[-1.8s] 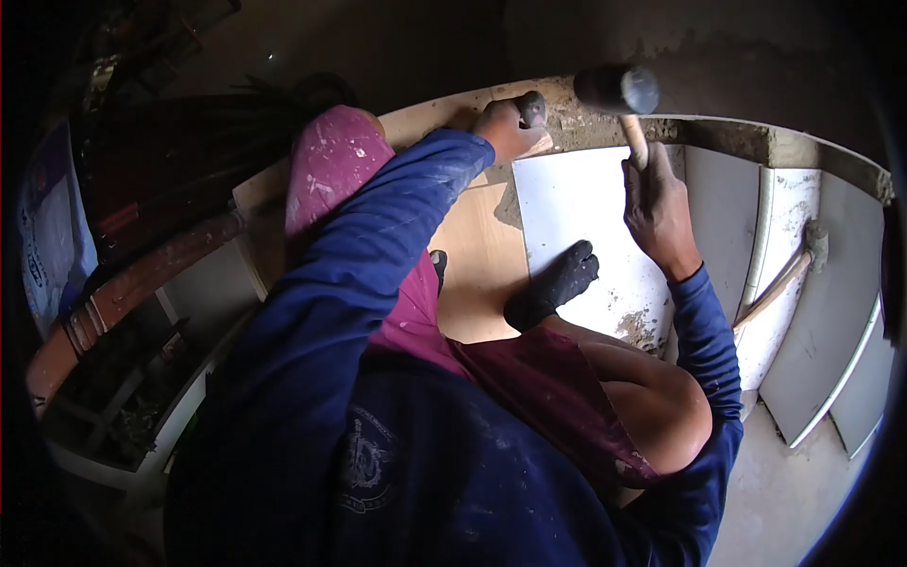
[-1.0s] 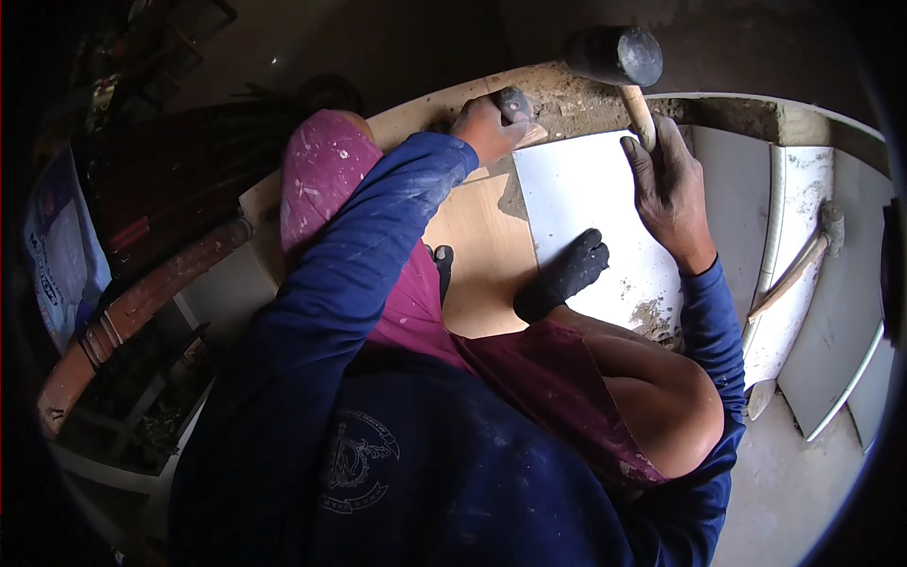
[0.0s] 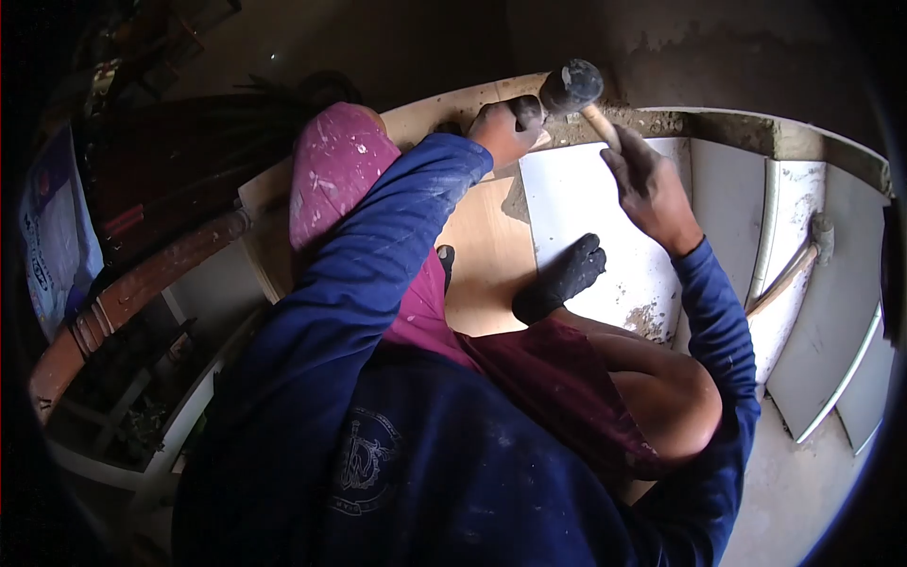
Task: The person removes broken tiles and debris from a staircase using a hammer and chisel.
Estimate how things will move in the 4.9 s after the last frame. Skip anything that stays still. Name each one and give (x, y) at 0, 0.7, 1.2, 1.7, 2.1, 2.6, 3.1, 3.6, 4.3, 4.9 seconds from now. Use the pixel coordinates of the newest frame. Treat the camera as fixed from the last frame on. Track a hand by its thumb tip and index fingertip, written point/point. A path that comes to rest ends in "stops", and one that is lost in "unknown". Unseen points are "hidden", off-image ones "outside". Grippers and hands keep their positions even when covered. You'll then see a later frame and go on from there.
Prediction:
black rubber mallet with wooden handle: (581, 101) (622, 170) (623, 148) (701, 184) (718, 224) (635, 190) (625, 198) (690, 123) (731, 149) (706, 109)
metal scraper with dark handle: (530, 119) (531, 91) (520, 102) (566, 92) (584, 83) (583, 88) (569, 84) (596, 82) (599, 84) (608, 92)
left hand: (541, 129)/(523, 122) (545, 98)/(523, 99) (528, 109)/(522, 104) (573, 110)/(566, 98) (593, 98)/(580, 91) (592, 94)/(587, 84) (580, 90)/(571, 82) (601, 97)/(593, 89) (605, 100)/(603, 88) (611, 106)/(612, 88)
right hand: (610, 158)/(617, 132) (626, 212)/(625, 210) (615, 193)/(619, 187) (672, 247)/(686, 226) (675, 273)/(692, 252) (612, 235)/(624, 223) (605, 241)/(617, 228) (662, 183)/(689, 156) (709, 176)/(754, 162) (663, 179)/(696, 131)

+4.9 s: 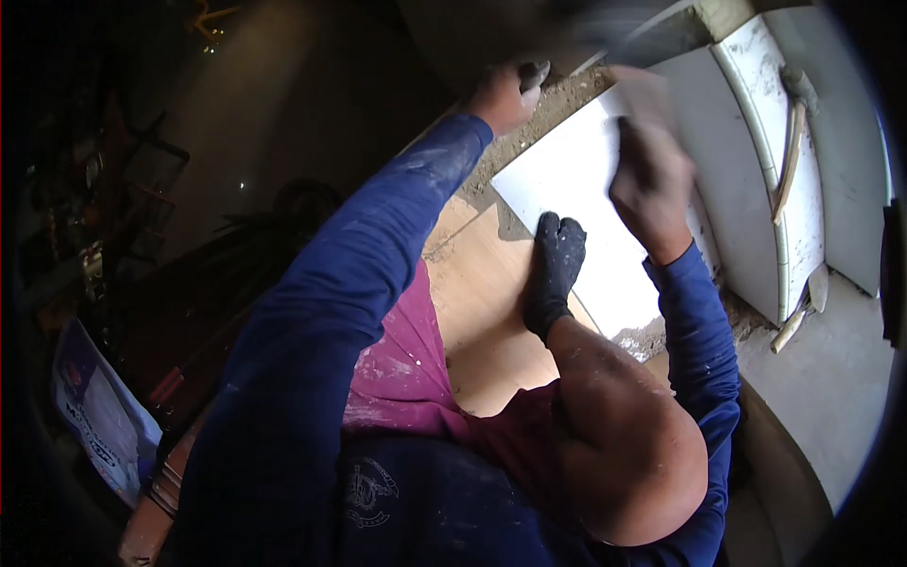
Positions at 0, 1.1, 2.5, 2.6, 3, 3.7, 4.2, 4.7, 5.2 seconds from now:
black rubber mallet with wooden handle: (616, 35) (634, 71) (534, 88) (584, 79) (559, 97) (642, 134) (628, 96) (470, 9) outside
metal scraper with dark handle: (531, 77) (536, 67) (499, 104) (504, 105) (501, 108) (526, 88) (485, 101) (480, 96) (467, 114)
left hand: (541, 88)/(533, 71) (544, 81)/(530, 74) (516, 105)/(514, 91) (518, 105)/(517, 90) (517, 106)/(517, 92) (534, 103)/(525, 93) (493, 109)/(480, 106) (491, 102)/(470, 101) (478, 121)/(471, 116)
right hand: (619, 132)/(620, 64) (627, 148)/(646, 93) (571, 169)/(564, 103) (585, 171)/(603, 99) (575, 178)/(586, 113) (633, 198)/(650, 162) (627, 171)/(639, 129) (531, 51)/(504, 14) (584, 67)/(576, 14)

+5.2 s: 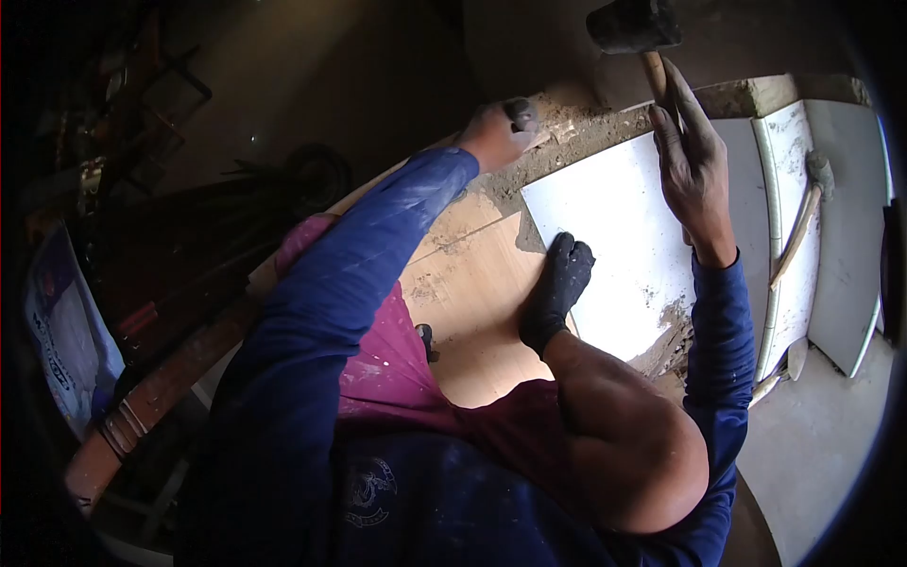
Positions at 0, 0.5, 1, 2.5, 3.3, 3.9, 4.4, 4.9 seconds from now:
black rubber mallet with wooden handle: (643, 43) (640, 62) (602, 19) hidden (420, 49) (411, 33) (401, 18) (361, 151)
metal scraper with dark handle: (523, 120) (496, 122) (502, 122) (458, 129) (465, 135) (468, 132) (437, 165) (431, 193)
left hand: (532, 129)/(525, 123) (506, 129)/(494, 125) (509, 131)/(491, 140) (460, 131)/(443, 128) (471, 137)/(455, 131) (471, 134)/(459, 130) (443, 164)/(439, 167) (443, 191)/(438, 188)
right hand: (660, 112)/(666, 65) (651, 133)/(659, 84) (621, 89)/(602, 18) (428, 2)/outside (476, 66)/(433, 47) (492, 38)/(459, 16) (460, 54)/(413, 8) (437, 168)/(447, 153)

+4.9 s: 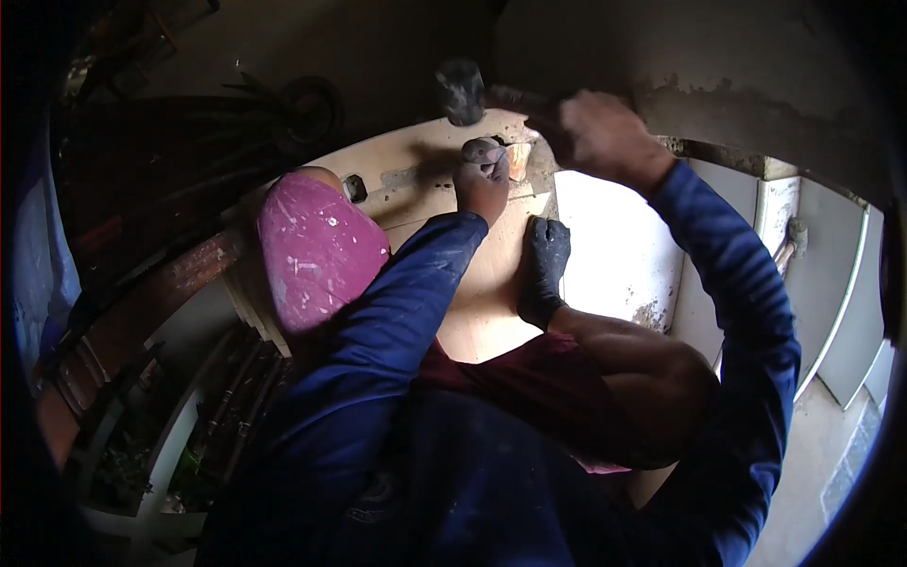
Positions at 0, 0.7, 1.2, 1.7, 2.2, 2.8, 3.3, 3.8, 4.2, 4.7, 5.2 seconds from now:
black rubber mallet with wooden handle: (479, 95) (509, 85) (553, 108) (669, 91) (698, 163) (741, 207) (743, 210) (711, 170) (707, 146) (621, 53) (614, 59)
metal scraper with dark handle: (493, 155) (508, 155) (525, 159) (519, 164) (577, 185) (576, 172) (570, 148) (546, 101) (559, 93) stops
left hand: (506, 156)/(502, 152) (524, 151)/(519, 158) (538, 158)/(531, 155) (534, 170)/(528, 166) (579, 188)/(586, 179) (574, 176)/(578, 162) (577, 152)/(573, 148) (565, 113)/(550, 105) (572, 111)/(546, 100) (574, 114)/(548, 101) (578, 117)/(549, 104)
right hand: (554, 139)/(562, 129) (585, 150)/(553, 95) (595, 173)/(582, 127) (678, 129)/(685, 91) (691, 201)/(692, 179) (720, 234)/(717, 200) (723, 235)/(712, 219) (699, 205)/(694, 179) (702, 99)/(707, 73) (662, 76)/(653, 50) (676, 59)/(668, 40)

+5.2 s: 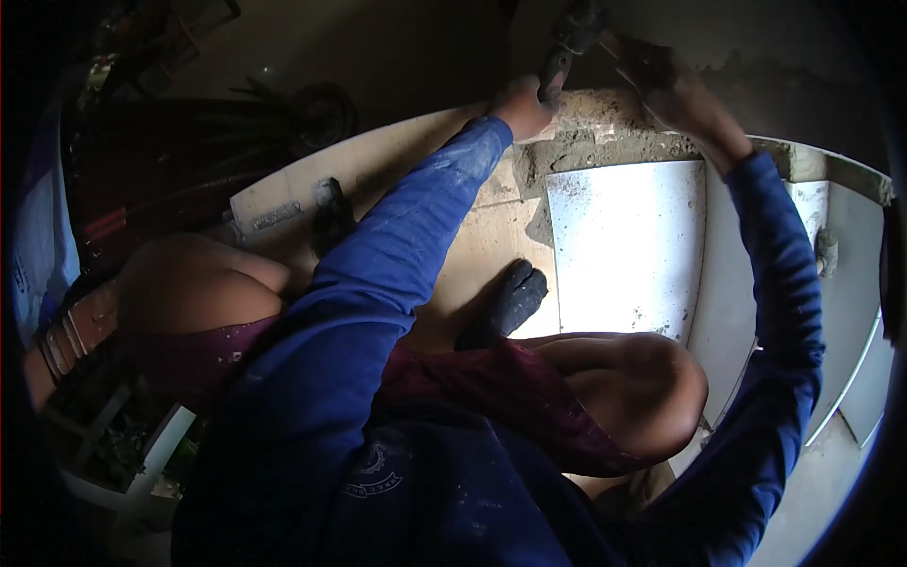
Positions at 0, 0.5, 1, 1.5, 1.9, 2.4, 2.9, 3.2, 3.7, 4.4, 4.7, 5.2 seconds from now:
black rubber mallet with wooden handle: (592, 31) (671, 48) (680, 89) (690, 122) (607, 56) (720, 79) (746, 231) (755, 238) (770, 216) (727, 169) (714, 173) (715, 117)
metal scraper with dark handle: (550, 85) (564, 91) (576, 123) (549, 90) (549, 102) (530, 86) (596, 166) (594, 162) (590, 121) (568, 121) (568, 113) (576, 99)
left hand: (566, 108)/(534, 96) (575, 113)/(547, 100) (585, 151)/(558, 136) (561, 112)/(541, 103) (557, 126)/(536, 115) (551, 90)/(537, 101) (590, 169)/(609, 162) (590, 163)/(606, 153) (597, 140)/(593, 126) (583, 122)/(578, 124) (576, 122)/(574, 123) (588, 115)/(581, 113)
right hand: (667, 23)/(654, 3) (644, 60)/(636, 35) (672, 125)/(672, 119) (679, 158)/(679, 147) (646, 76)/(643, 59) (713, 104)/(713, 74) (726, 250)/(729, 230) (731, 258)/(738, 235) (741, 218)/(737, 197) (711, 206)/(715, 182) (700, 213)/(705, 193) (711, 172)/(720, 141)

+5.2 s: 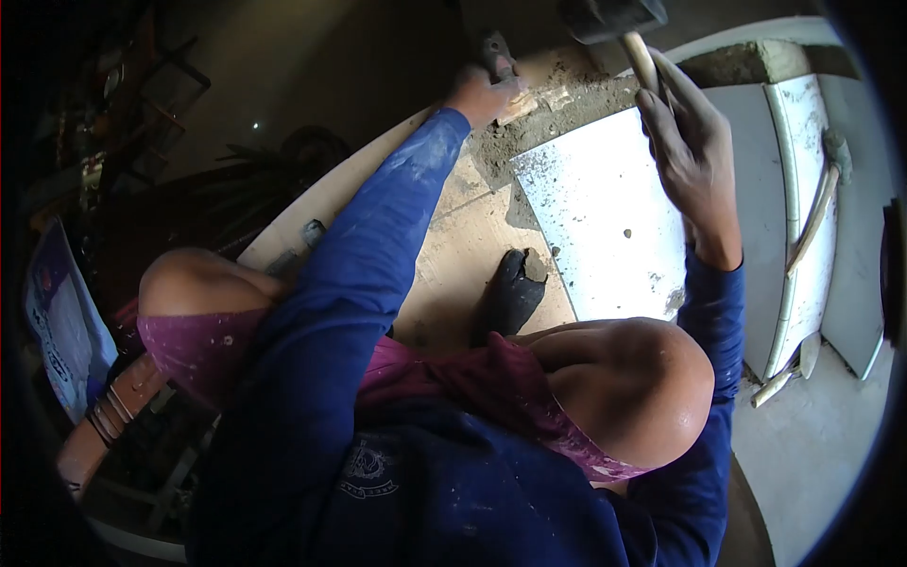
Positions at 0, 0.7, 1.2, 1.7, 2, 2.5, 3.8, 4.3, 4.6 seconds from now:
black rubber mallet with wooden handle: (626, 31) outside outside outside outside hidden hidden outside (602, 120)
metal scraper with dark handle: (506, 74) (501, 67) (501, 69) (523, 85) (574, 114) (494, 68) (503, 75) (500, 78) (506, 86)
left hand: (523, 85)/(517, 85) (521, 74)/(516, 77) (519, 79)/(511, 84) (533, 96)/(530, 100) (581, 122)/(585, 114) (512, 70)/(512, 73) (521, 84)/(513, 87) (516, 80)/(513, 79) (524, 91)/(516, 98)
right hand: (644, 95)/(648, 57) outside (540, 7)/outside outside (661, 36)/(669, 2) outside outside outside/(493, 10) (623, 161)/(601, 151)

